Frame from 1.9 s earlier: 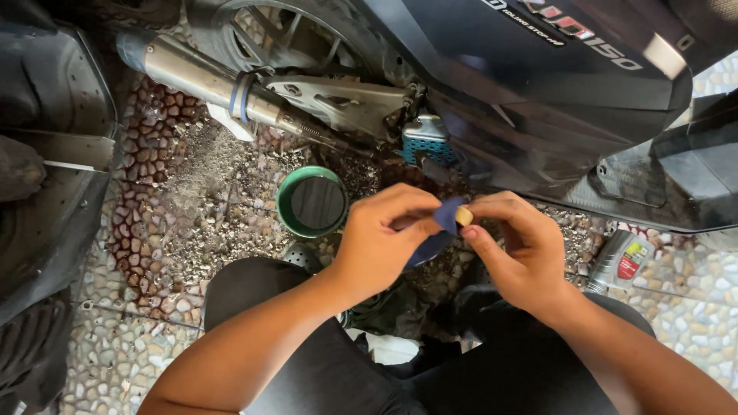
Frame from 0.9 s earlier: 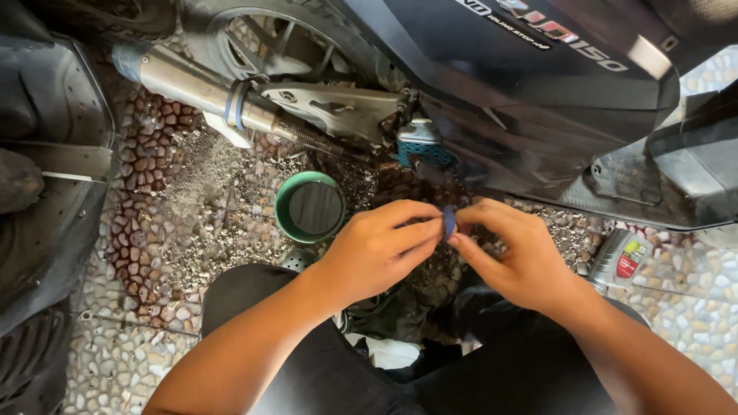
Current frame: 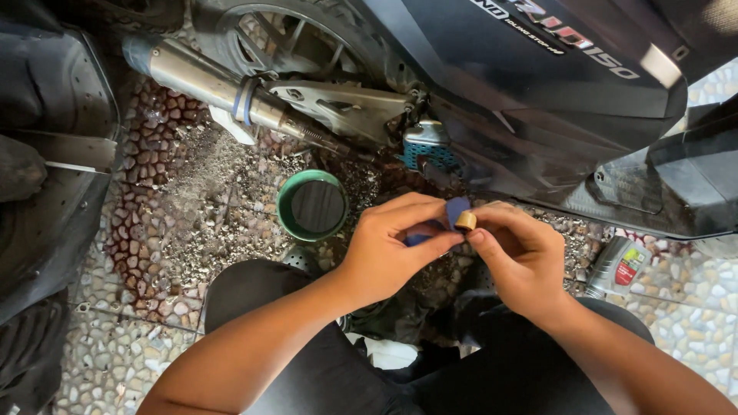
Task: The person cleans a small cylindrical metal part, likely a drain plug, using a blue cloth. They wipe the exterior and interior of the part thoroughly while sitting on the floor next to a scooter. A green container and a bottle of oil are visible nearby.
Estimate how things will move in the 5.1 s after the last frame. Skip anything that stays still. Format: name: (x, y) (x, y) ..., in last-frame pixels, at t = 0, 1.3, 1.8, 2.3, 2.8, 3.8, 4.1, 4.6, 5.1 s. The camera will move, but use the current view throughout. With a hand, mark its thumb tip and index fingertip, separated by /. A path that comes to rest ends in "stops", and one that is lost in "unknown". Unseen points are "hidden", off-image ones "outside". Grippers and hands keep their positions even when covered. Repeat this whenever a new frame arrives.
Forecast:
small brass-colored cylindrical part: (466, 220) hidden (454, 233) (447, 220) (454, 221) (461, 227) (457, 222) (444, 205) (442, 206)
blue cloth: (445, 219) (454, 225) (437, 249) (438, 244) (438, 231) (450, 229) (446, 242) (437, 229) (432, 231)
left hand: (455, 240)/(459, 211) (440, 226)/(461, 210) (449, 244)/(457, 223) (441, 227)/(446, 208) (443, 230)/(452, 208) (456, 243)/(470, 209) (451, 231)/(465, 208) (440, 215)/(451, 191) (438, 216)/(451, 192)
right hand: (474, 233)/(467, 218) (474, 228)/(465, 217) (465, 242)/(464, 232) (466, 234)/(465, 223) (466, 237)/(467, 218) (470, 238)/(483, 228) (479, 231)/(487, 224) (462, 234)/(456, 212) (465, 227)/(459, 212)

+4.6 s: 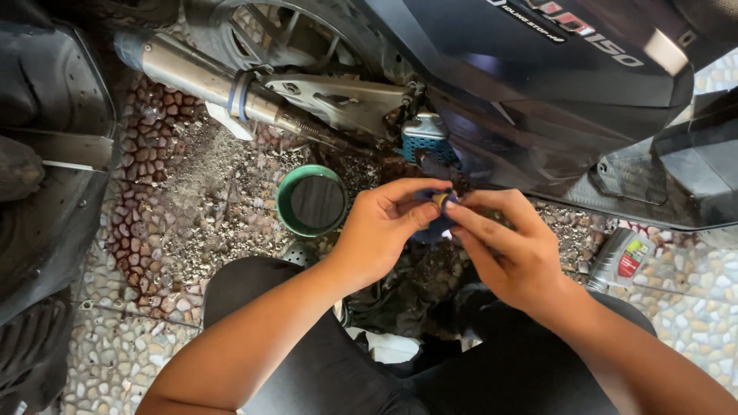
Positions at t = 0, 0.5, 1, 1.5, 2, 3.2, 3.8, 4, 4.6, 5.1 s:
small brass-colored cylindrical part: (441, 201) (439, 202) (455, 217) (444, 207) (443, 199) (438, 198) (441, 202) (443, 204) (449, 208) (450, 211)
blue cloth: (434, 225) (429, 227) (444, 235) (435, 228) (446, 224) (469, 211) (464, 228) (458, 242) (473, 217) (462, 237)
left hand: (437, 210)/(448, 185) (435, 212)/(447, 187) (451, 224)/(461, 201) (431, 209)/(429, 174) (429, 198)/(442, 188) (441, 217)/(439, 187) (442, 220)/(441, 189) (442, 221)/(443, 191) (448, 223)/(457, 190) (448, 224)/(457, 193)
right hand: (460, 230)/(453, 207) (462, 223)/(456, 208) (469, 227)/(481, 221) (451, 244)/(466, 222) (477, 211)/(477, 205) (517, 189)/(530, 182) (515, 189)/(521, 181) (485, 208)/(494, 192) (478, 212)/(479, 201) (473, 220)/(469, 204)

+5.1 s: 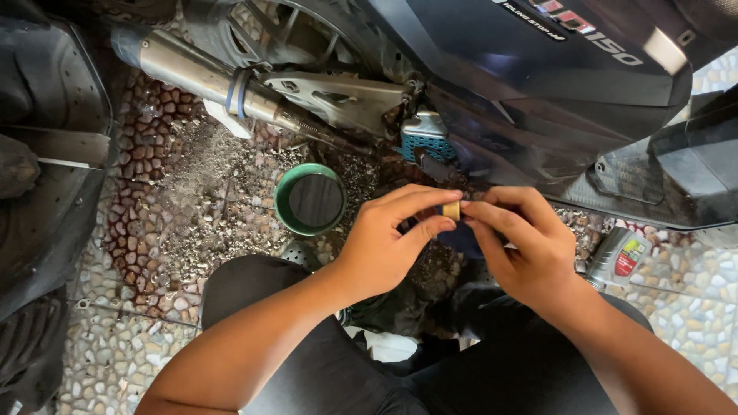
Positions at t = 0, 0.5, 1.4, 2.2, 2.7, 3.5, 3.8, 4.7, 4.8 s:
small brass-colored cylindrical part: (451, 211) (453, 214) (455, 225) (458, 223) (461, 224) (410, 208) hidden hidden hidden
blue cloth: (464, 236) (463, 236) (458, 240) (441, 240) (469, 223) (458, 198) (451, 231) (448, 213) (452, 228)
left hand: (450, 224)/(459, 192) (451, 227)/(462, 196) (447, 237)/(454, 215) (454, 241)/(448, 220) (452, 239)/(452, 217) (416, 211)/(433, 196) (444, 225)/(459, 194) (450, 227)/(456, 205) (450, 231)/(457, 204)
right hand: (474, 219)/(471, 203) (474, 220)/(478, 204) (477, 233)/(477, 228) (469, 232)/(469, 218) (477, 233)/(491, 215) (490, 206)/(488, 195) (477, 220)/(484, 200) (468, 217)/(468, 208) (462, 223)/(463, 212)

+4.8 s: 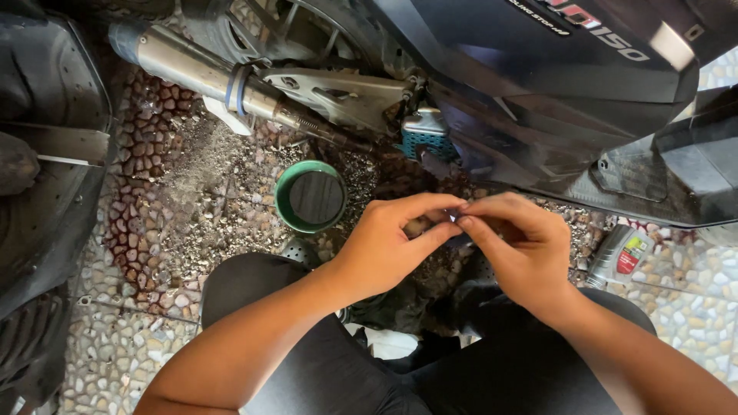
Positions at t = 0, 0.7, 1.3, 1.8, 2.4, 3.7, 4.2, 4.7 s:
small brass-colored cylindrical part: hidden hidden hidden (430, 220) (448, 212) (455, 227) (466, 235) (462, 239)
blue cloth: (455, 227) (434, 202) (458, 257) (481, 226) (468, 226) (467, 241) (444, 229) (445, 221)
left hand: (454, 230)/(462, 203) (456, 233)/(442, 221) (442, 209)/(433, 249) (425, 196)/(434, 186) (442, 215)/(450, 200) (446, 218)/(446, 212) (443, 220)/(443, 210) (455, 245)/(435, 244)
right hand: (467, 222)/(467, 211) (448, 245)/(454, 211) (460, 234)/(459, 221) (497, 204)/(502, 195) (479, 220)/(481, 207) (462, 243)/(476, 221) (449, 245)/(453, 220) (449, 255)/(451, 223)

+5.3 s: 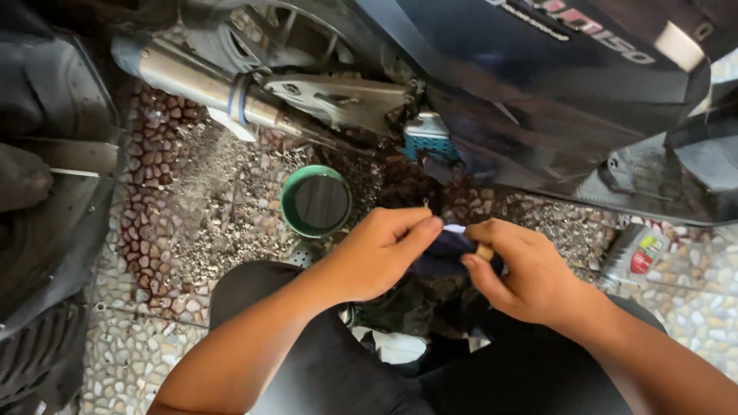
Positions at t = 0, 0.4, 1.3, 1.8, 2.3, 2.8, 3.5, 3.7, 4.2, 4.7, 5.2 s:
small brass-colored cylindrical part: (484, 251) (460, 249) (464, 249) (467, 264) (468, 269) (454, 233) (461, 283) (461, 281) (465, 287) stops
blue cloth: (449, 248) (462, 230) (464, 244) (458, 264) (445, 258) (435, 210) (473, 259) (458, 244) (458, 295) (459, 247) (462, 264)
left hand: (438, 225)/(423, 249) (459, 237)/(456, 250) (433, 232)/(413, 253) (438, 252)/(418, 267) (441, 258)/(424, 269) (425, 252)/(433, 219) (445, 291)/(426, 286) (443, 288)/(426, 283) (443, 293)/(426, 289) stops
right hand: (468, 262)/(469, 237) (452, 267)/(461, 247) (454, 261)/(468, 230) (449, 284)/(471, 246) (465, 281)/(458, 250) (455, 251)/(455, 219) (463, 299)/(458, 267) (450, 318)/(456, 267) (464, 319)/(463, 272) (458, 307)/(457, 274) (455, 308)/(464, 267)

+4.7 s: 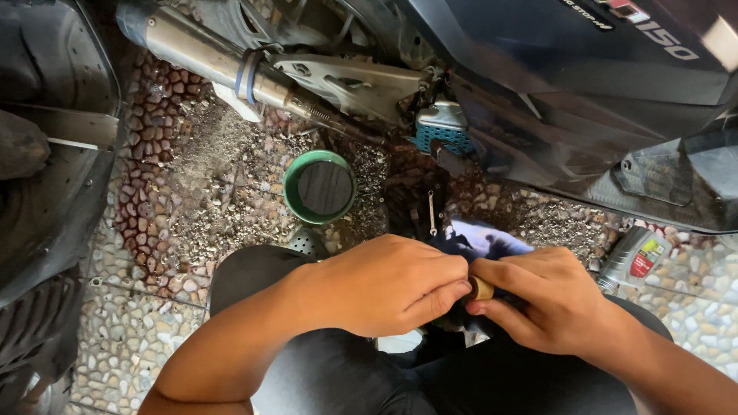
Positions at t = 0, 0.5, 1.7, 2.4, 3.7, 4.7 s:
small brass-colored cylindrical part: (481, 288) (480, 286) (485, 295) (483, 293) (490, 285) (488, 304)
blue cloth: (480, 246) (481, 263) (475, 255) (474, 243) (480, 284) (479, 265)
left hand: (462, 295)/(443, 292) (460, 292)/(440, 289) (461, 305)/(440, 299) (459, 301)/(441, 296) (467, 294)/(457, 283) (467, 310)/(449, 303)
right hand: (474, 307)/(475, 274) (468, 308)/(481, 266) (476, 315)/(474, 292) (472, 312)/(474, 278) (500, 294)/(473, 292) (497, 313)/(475, 306)

